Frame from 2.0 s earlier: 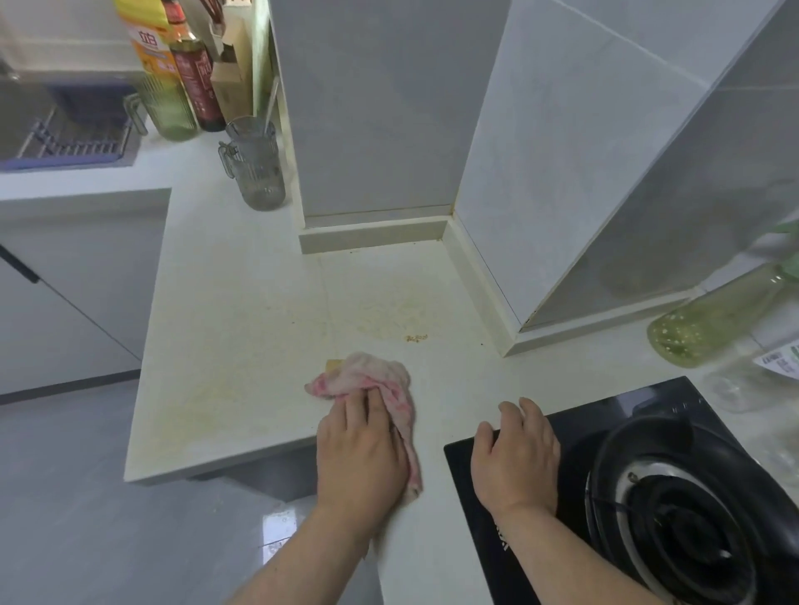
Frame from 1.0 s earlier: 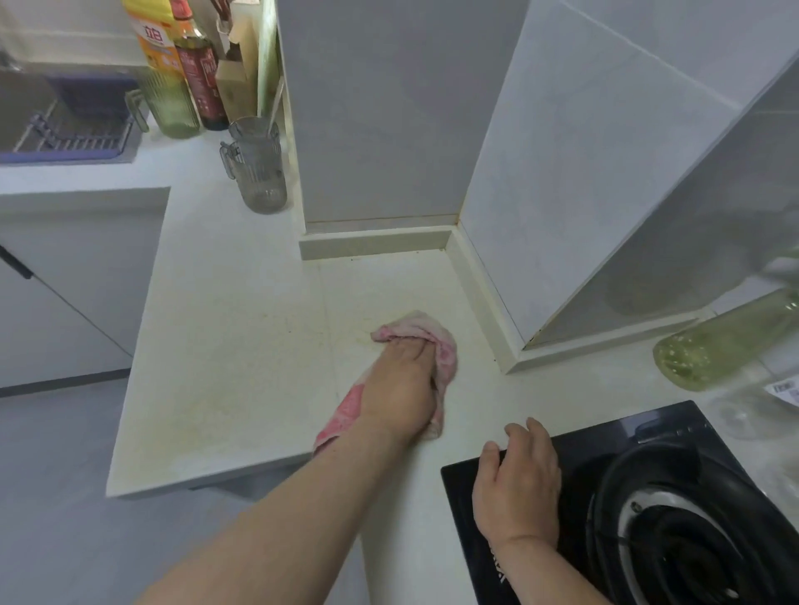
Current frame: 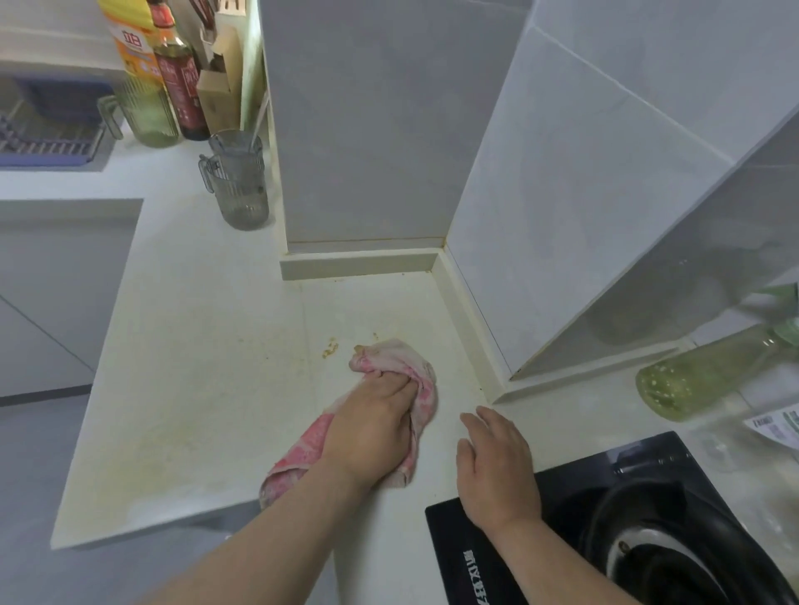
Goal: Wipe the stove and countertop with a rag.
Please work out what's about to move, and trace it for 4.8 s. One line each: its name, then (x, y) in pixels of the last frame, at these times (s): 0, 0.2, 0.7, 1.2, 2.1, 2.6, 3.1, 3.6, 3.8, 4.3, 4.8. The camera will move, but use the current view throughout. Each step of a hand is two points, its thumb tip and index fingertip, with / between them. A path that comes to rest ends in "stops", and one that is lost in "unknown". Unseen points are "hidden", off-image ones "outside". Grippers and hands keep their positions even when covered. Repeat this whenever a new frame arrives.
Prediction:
pink and white rag: (385, 387) (412, 390) (423, 341) (400, 392) (422, 307) (388, 324) (411, 309) (353, 317) (321, 323) (311, 296) (316, 299)
left hand: (406, 408)/(422, 394) (435, 408)/(450, 400) (445, 346)/(452, 340) (427, 415)/(447, 387) (439, 295)/(429, 271) (403, 318)/(391, 285) (417, 307)/(414, 276) (355, 307)/(346, 277) (323, 313)/(312, 287) (278, 259)/(282, 259) (322, 286)/(313, 270)
right hand: (469, 439)/(462, 416) (471, 438)/(466, 425) (464, 438)/(466, 426) (461, 441)/(467, 424) (457, 444)/(467, 426) (431, 411)/(433, 376) (422, 382)/(435, 357) (423, 383)/(436, 359) (422, 385)/(435, 360) (421, 381)/(434, 363) (411, 380)/(434, 361)

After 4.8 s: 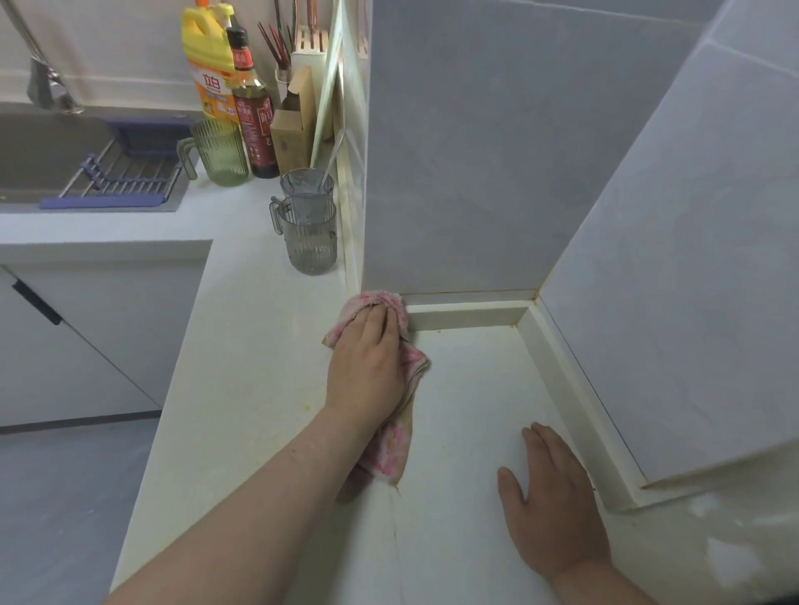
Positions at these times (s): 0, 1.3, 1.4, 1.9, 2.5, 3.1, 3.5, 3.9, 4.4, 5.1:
pink and white rag: (390, 362) (497, 320) (497, 318) (490, 331) (533, 379) (539, 375) (552, 392) (570, 406) (566, 401) (559, 401)
left hand: (399, 349)/(386, 325) (510, 349)/(513, 308) (514, 347)/(517, 307) (498, 340)/(505, 311) (554, 409)/(569, 411) (554, 396)/(562, 402) (554, 410)/(581, 416) (594, 439)/(587, 445) (568, 426)/(597, 438) (593, 428)/(577, 409)

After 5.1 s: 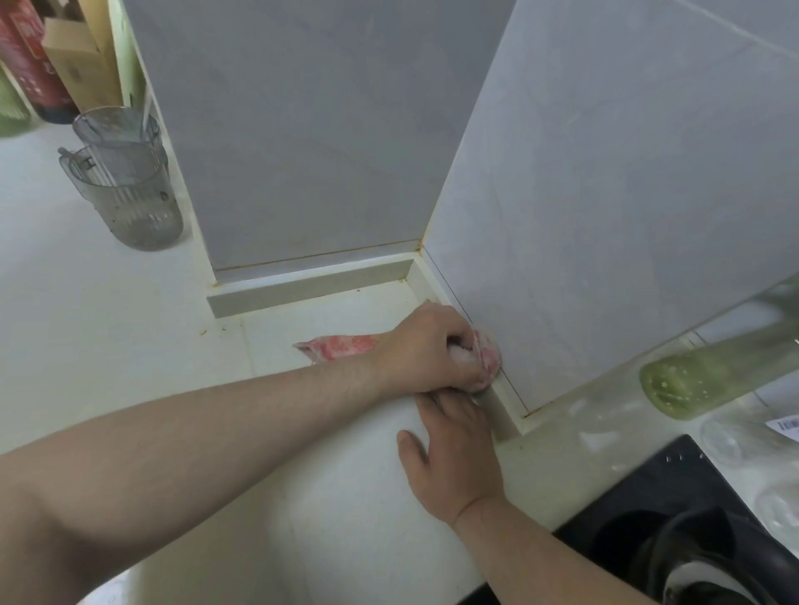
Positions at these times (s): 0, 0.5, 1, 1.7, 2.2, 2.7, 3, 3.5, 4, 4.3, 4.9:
pink and white rag: (447, 352) (446, 361) (411, 295) (343, 260) (289, 297) (273, 288) (269, 291) (251, 302) (304, 295) (338, 284) (357, 281)
left hand: (480, 372)/(464, 357) (487, 402)/(476, 398) (427, 300)/(425, 312) (331, 284)/(332, 245) (311, 340)/(299, 276) (254, 333)/(272, 287) (309, 332)/(267, 288) (275, 362)/(234, 288) (315, 326)/(320, 276) (349, 317)/(356, 265) (368, 299)/(365, 256)
right hand: (403, 435)/(414, 390) (403, 436)/(417, 425) (405, 433)/(416, 385) (402, 442)/(412, 398) (404, 434)/(414, 388) (404, 435)/(414, 391) (404, 435)/(412, 390) (400, 434)/(411, 381) (399, 437)/(412, 383) (401, 438)/(412, 395) (402, 439)/(412, 397)

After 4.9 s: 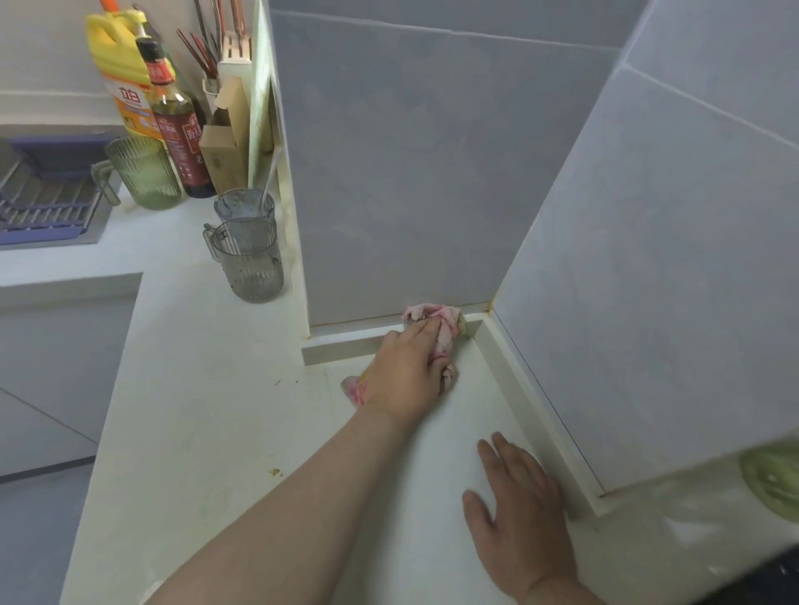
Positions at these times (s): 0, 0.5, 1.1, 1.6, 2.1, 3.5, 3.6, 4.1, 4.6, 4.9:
pink and white rag: (429, 339) (329, 439) (329, 422) (310, 523) (322, 410) (319, 554) (312, 519) (280, 385) (250, 441) (228, 532)
left hand: (440, 357)/(438, 316) (304, 442)/(307, 388) (338, 410)/(305, 353) (318, 560)/(285, 483) (340, 427)/(294, 364) (338, 572)/(280, 516) (331, 513)/(269, 459) (292, 380)/(241, 341) (260, 435)/(214, 392) (233, 544)/(187, 498)
right hand: (468, 501)/(477, 457) (469, 495)/(482, 454) (470, 493)/(483, 452) (470, 495)/(483, 457) (468, 495)/(483, 451) (384, 487)/(393, 433) (384, 489)/(392, 433) (380, 493)/(392, 438) (309, 443)/(312, 403) (306, 445)/(310, 401)

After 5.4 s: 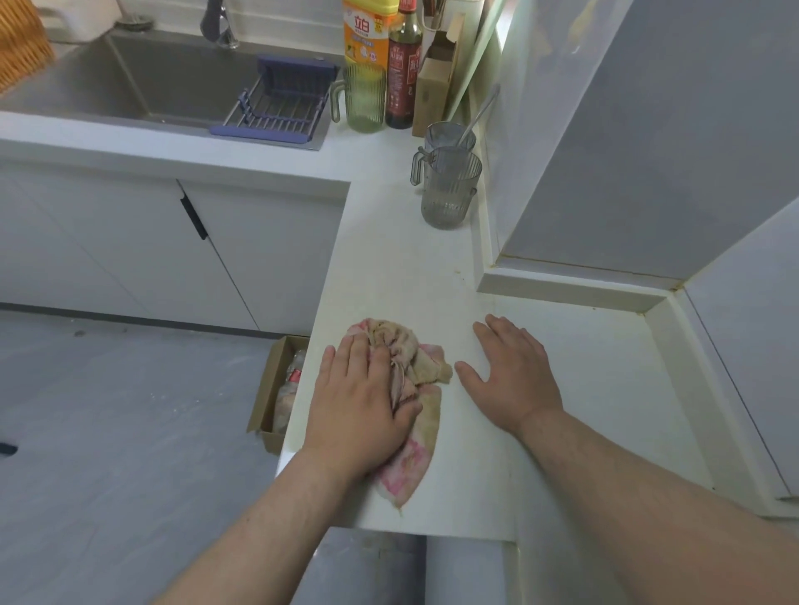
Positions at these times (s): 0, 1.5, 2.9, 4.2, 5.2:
pink and white rag: (401, 397) (350, 435) (398, 396) (456, 277) (361, 260)
left hand: (420, 393)/(380, 340) (358, 454)/(327, 408) (409, 397)/(374, 352) (466, 271)/(444, 240) (363, 256)/(348, 236)

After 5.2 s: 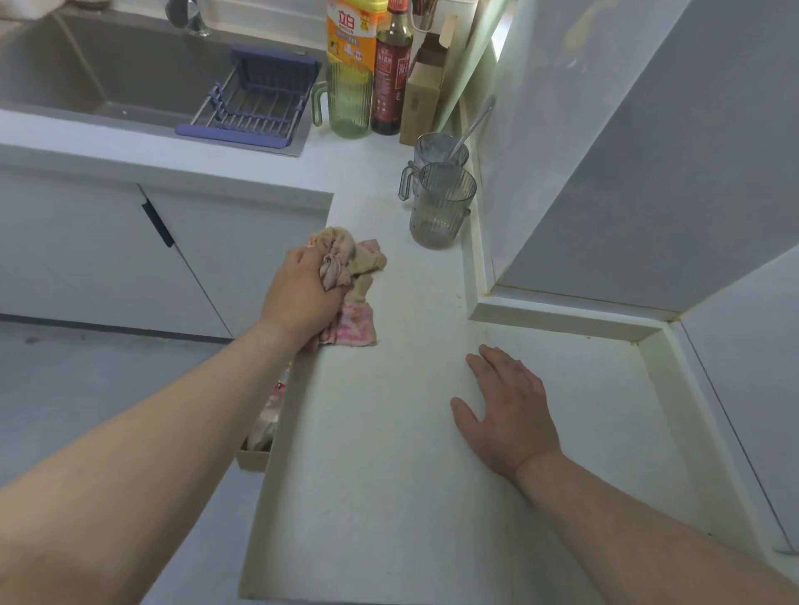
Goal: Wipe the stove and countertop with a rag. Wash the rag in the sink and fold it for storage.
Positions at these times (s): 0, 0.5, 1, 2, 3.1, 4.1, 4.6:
pink and white rag: (345, 284) (323, 392) (343, 334) (349, 374) (356, 310) (327, 550) outside
left hand: (347, 281)/(330, 257) (312, 399)/(304, 360) (348, 329)/(316, 301) (392, 391)/(337, 327) (362, 320)/(359, 299) (318, 578)/(326, 547) outside
right hand: (457, 398)/(470, 359) (457, 398)/(472, 360) (456, 398)/(473, 361) (461, 396)/(473, 363) (459, 398)/(472, 363) (395, 557)/(401, 506) outside

